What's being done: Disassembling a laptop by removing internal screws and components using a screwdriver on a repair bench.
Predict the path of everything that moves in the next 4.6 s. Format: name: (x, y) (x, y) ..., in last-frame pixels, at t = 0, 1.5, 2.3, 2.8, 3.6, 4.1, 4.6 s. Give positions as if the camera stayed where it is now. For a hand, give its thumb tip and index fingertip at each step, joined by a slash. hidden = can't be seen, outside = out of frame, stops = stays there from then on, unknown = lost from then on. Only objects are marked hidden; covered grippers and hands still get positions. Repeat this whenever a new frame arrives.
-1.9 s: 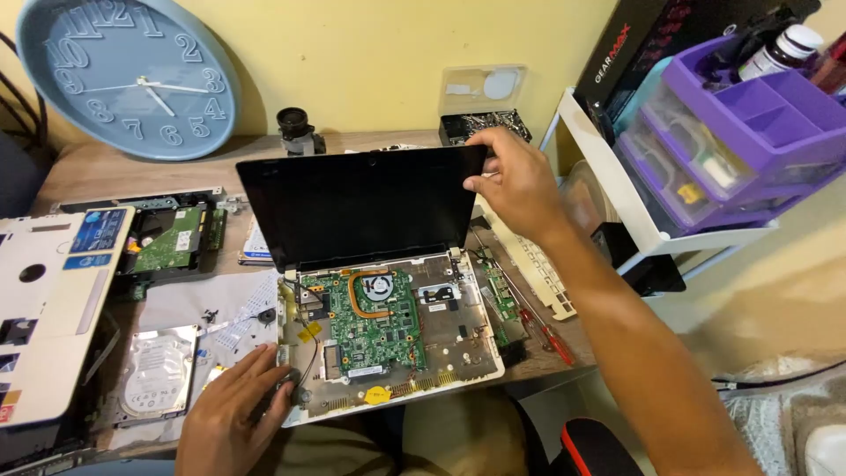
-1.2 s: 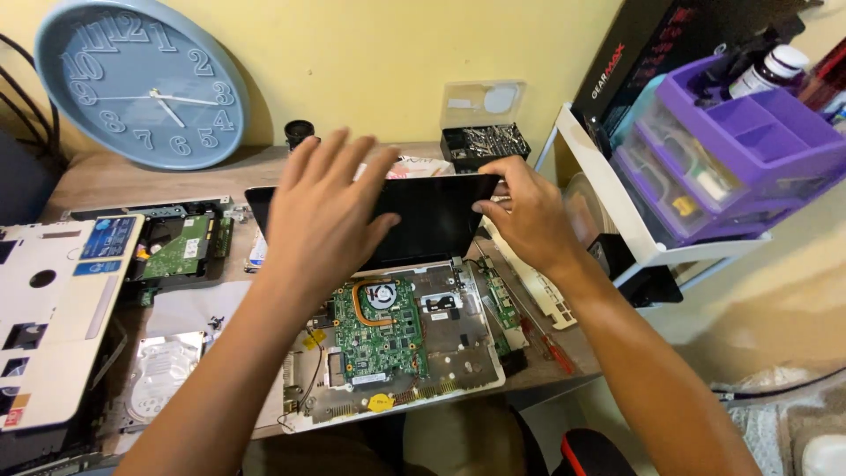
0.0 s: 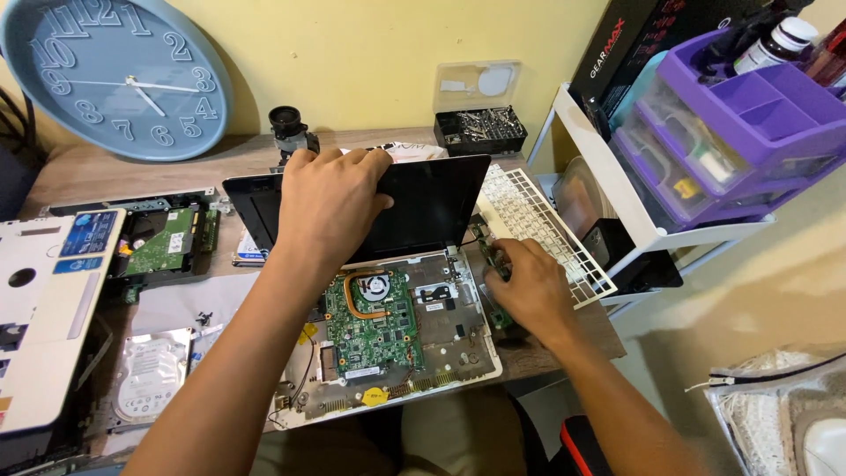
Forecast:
narrow green circuit board with black ribbon cable: (496, 284) (462, 312) (462, 311) (460, 309) (459, 309) (462, 308) (472, 308)
right hand: (489, 277)/(493, 251) (458, 313)/(463, 298) (453, 305)/(461, 294) (457, 304)/(464, 294) (455, 302)/(459, 294) (453, 401)/(449, 334) (479, 371)/(449, 340)

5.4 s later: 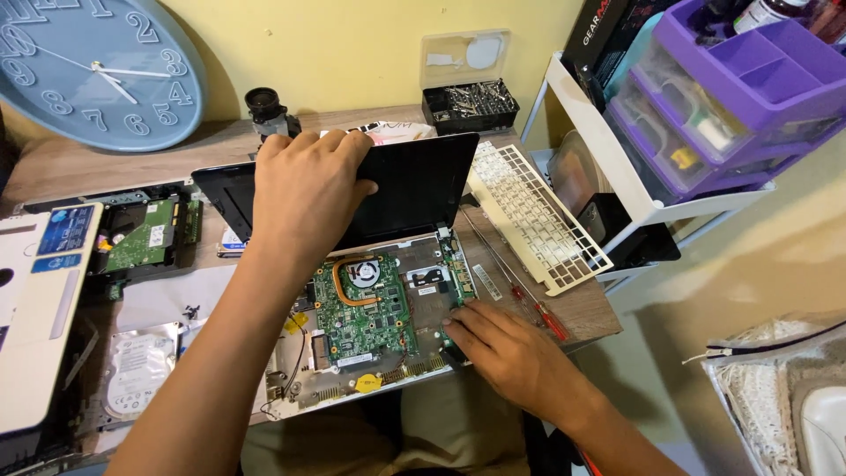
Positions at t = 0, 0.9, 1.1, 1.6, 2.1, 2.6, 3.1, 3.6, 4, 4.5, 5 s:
left hand: (367, 189)/(358, 152) (368, 187)/(359, 152) (367, 188)/(358, 153) (367, 187)/(356, 156) (366, 188)/(357, 153) (366, 186)/(357, 155) (369, 187)/(362, 146) (362, 191)/(359, 156) (360, 190)/(357, 154) (358, 189)/(358, 145) (426, 266)/(422, 261)
right hand: (472, 339)/(450, 325) (482, 339)/(433, 331) (472, 347)/(440, 334) (485, 347)/(436, 337) (489, 355)/(444, 339) (493, 360)/(445, 338) (475, 352)/(445, 322) (452, 270)/(449, 249) (453, 269)/(447, 243) stops

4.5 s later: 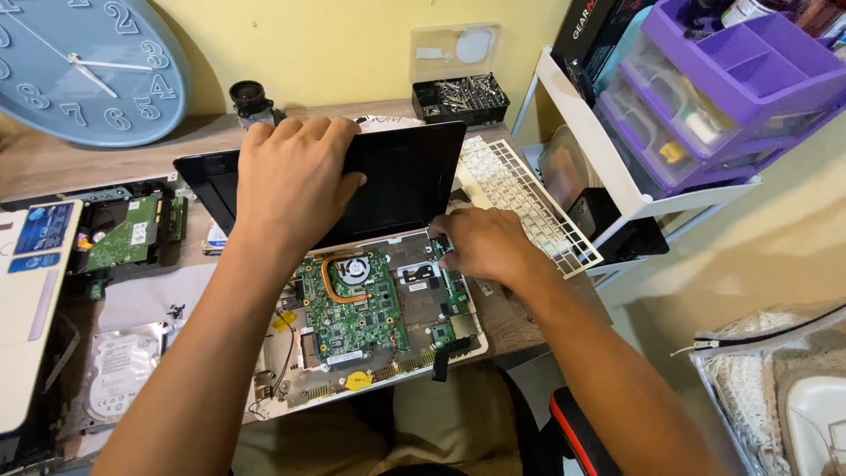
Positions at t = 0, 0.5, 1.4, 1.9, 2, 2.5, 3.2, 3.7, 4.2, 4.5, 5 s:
left hand: (348, 184)/(347, 137) (417, 261)/(413, 256) (451, 312)/(450, 277) (455, 326)/(451, 280) (456, 327)/(451, 281) (458, 328)/(452, 278) (480, 334)/(454, 283) (468, 319)/(453, 277) (480, 333)/(450, 275) stops
right hand: (447, 262)/(440, 237) (447, 260)/(435, 233) (444, 259)/(441, 243) (456, 257)/(439, 238) (458, 256)/(439, 237) (457, 258)/(438, 233) (455, 259)/(438, 238) (351, 251)/(364, 269) (235, 324)/(241, 332) (225, 326)/(233, 332) (424, 225)/(419, 224)

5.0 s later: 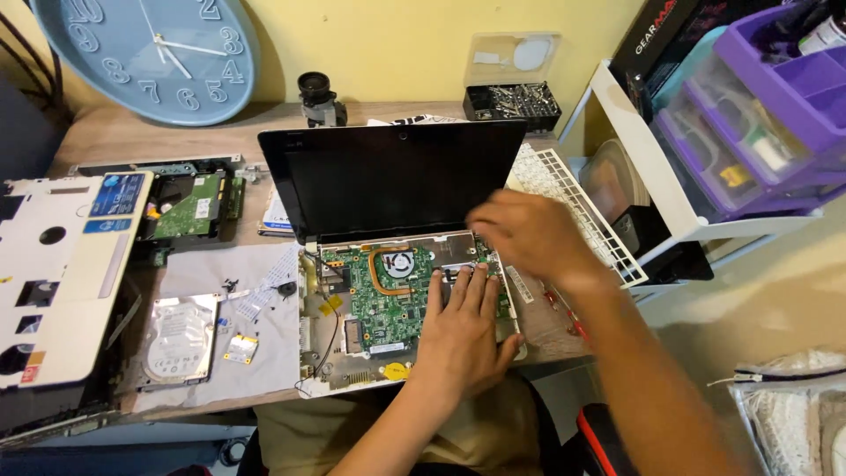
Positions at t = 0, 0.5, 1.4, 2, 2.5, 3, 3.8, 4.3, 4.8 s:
screwdriver with clear and red handle: (551, 296) (551, 296) (551, 296) (551, 296) (551, 296) (551, 296) (551, 296) (553, 283) (583, 269)
right hand: (477, 223)/(471, 223) (541, 252)/(538, 247) (497, 240)/(489, 248) (489, 236)/(491, 248) (481, 243)/(486, 244) (481, 246)/(486, 244) (558, 328)/(564, 306) (557, 329)/(569, 314) (588, 296)/(604, 298)

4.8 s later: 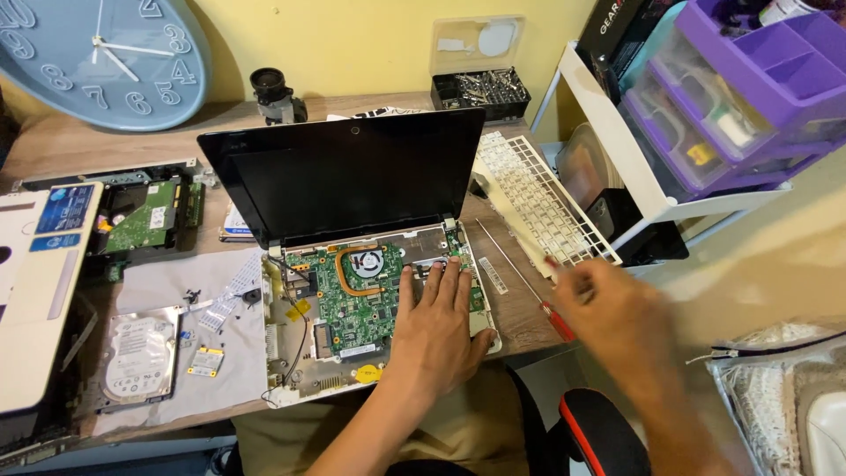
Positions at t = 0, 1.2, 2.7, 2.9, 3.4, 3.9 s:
screwdriver with clear and red handle: (546, 258) (521, 176) (520, 182) (520, 183) (535, 189) (550, 194)
right hand: (559, 283)/(575, 284) (553, 143)/(560, 136) (550, 152)/(558, 142) (548, 155)/(557, 146) (569, 159)/(573, 155) (585, 172)/(587, 167)

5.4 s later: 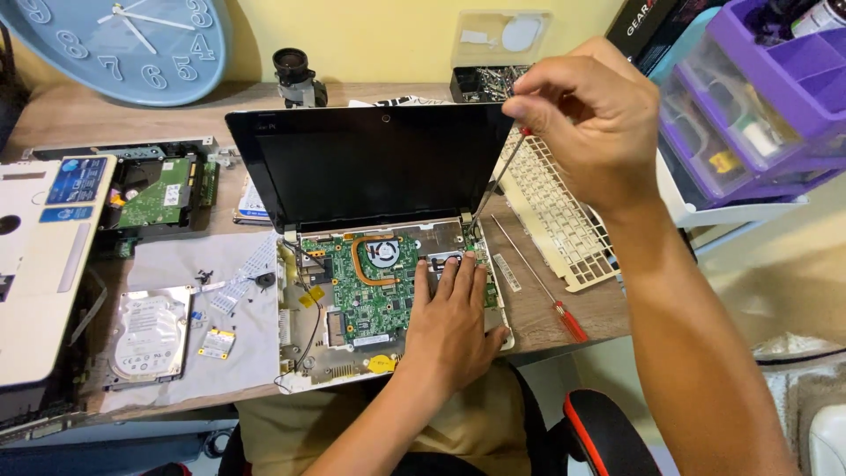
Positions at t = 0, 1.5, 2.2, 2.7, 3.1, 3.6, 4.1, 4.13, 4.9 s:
screwdriver with clear and red handle: (518, 143) (515, 142) (514, 144) (511, 137) (511, 142) (507, 142) (549, 146) (562, 149) (582, 284)
left hand: (511, 327)/(484, 266) (510, 325)/(484, 265) (509, 325)/(484, 265) (509, 325)/(482, 264) (509, 326)/(484, 266) (510, 324)/(484, 264) (511, 325)/(483, 265) (511, 325)/(484, 265) (425, 307)/(417, 266)
right hand: (503, 97)/(519, 90) (507, 108)/(519, 67) (513, 106)/(529, 77) (544, 89)/(523, 61) (533, 99)/(520, 66) (525, 106)/(519, 64) (591, 102)/(591, 66) (611, 112)/(616, 72) (598, 325)/(618, 317)

